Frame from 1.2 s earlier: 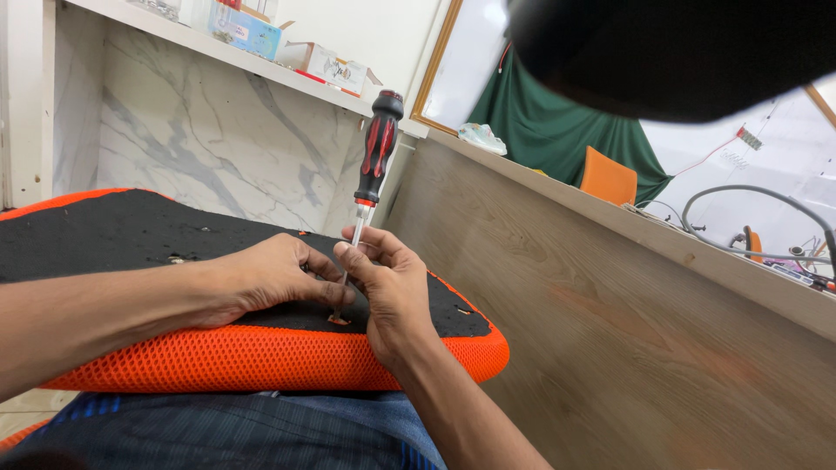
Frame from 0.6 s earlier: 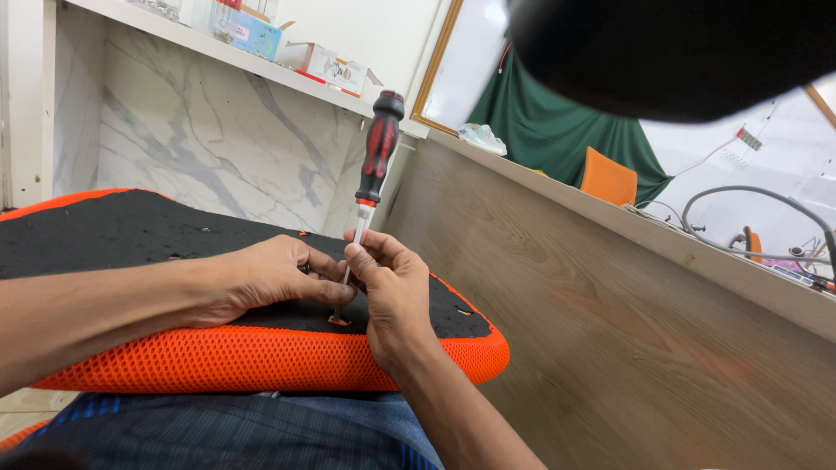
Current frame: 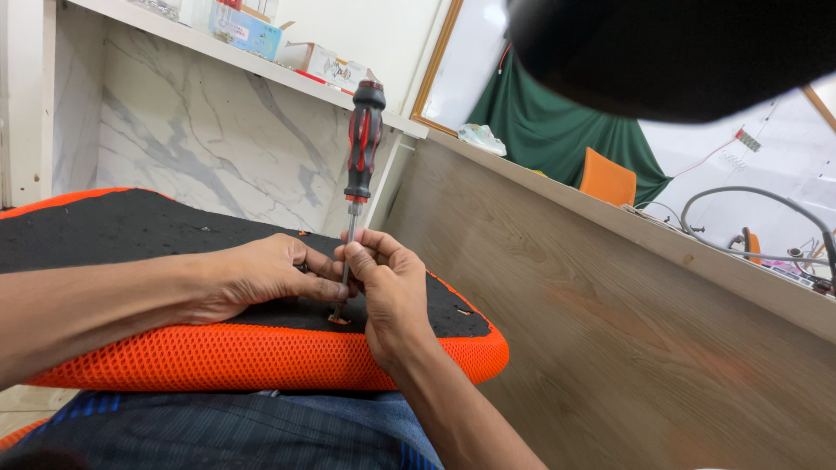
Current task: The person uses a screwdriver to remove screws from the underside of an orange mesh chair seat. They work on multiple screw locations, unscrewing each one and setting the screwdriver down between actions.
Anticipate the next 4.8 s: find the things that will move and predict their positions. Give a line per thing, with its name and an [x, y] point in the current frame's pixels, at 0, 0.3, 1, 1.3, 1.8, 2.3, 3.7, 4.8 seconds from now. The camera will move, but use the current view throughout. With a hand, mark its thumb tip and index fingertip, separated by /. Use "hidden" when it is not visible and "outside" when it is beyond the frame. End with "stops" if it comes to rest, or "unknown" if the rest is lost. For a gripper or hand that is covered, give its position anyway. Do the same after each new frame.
red and black screwdriver: [357, 195] [363, 194] [363, 194] [378, 199] [397, 204] [286, 213] [291, 281] [291, 281]
left hand: [351, 295]/[352, 297] [356, 296]/[344, 298] [357, 306]/[347, 302] [356, 314]/[340, 314] [353, 321]/[334, 317] [351, 271]/[342, 281] [311, 296]/[308, 286] [311, 297]/[303, 287]
right hand: [351, 243]/[344, 236] [343, 241]/[341, 235] [347, 243]/[346, 235] [363, 238]/[346, 236] [379, 236]/[366, 241] [350, 271]/[342, 282] [316, 292]/[321, 279] [333, 297]/[324, 266]

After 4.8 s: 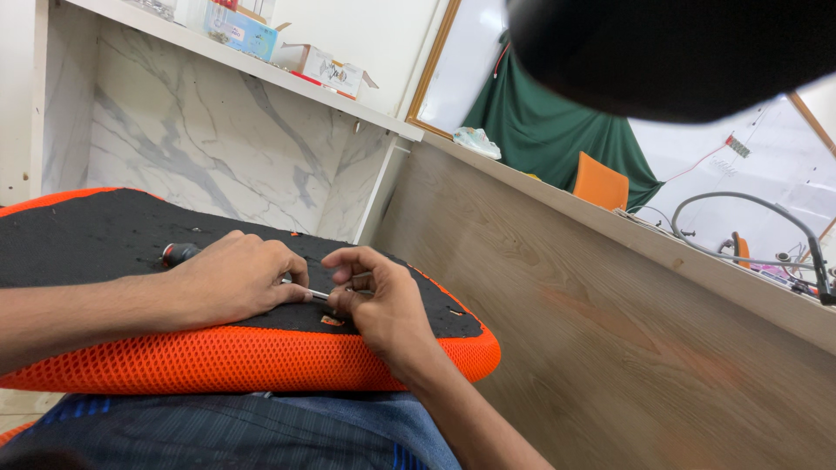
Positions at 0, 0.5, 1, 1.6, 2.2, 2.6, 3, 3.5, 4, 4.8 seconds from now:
small metal screw: hidden [323, 272] hidden hidden [307, 272] hidden hidden hidden hidden [303, 257]
left hand: [309, 299]/[300, 288] [311, 303]/[310, 290] [313, 251]/[320, 256] [316, 253]/[316, 252] [295, 261]/[309, 265] [283, 256]/[319, 226] [315, 266]/[327, 258] [311, 275]/[321, 208] [310, 275]/[315, 217] [296, 245]/[289, 258]
right hand: [330, 299]/[322, 267] [322, 256]/[331, 241] [314, 283]/[311, 259] [314, 253]/[331, 255] [315, 273]/[320, 254] [316, 260]/[319, 250] [315, 243]/[322, 257] [301, 257]/[294, 245] [306, 258]/[302, 261] [321, 253]/[313, 247]

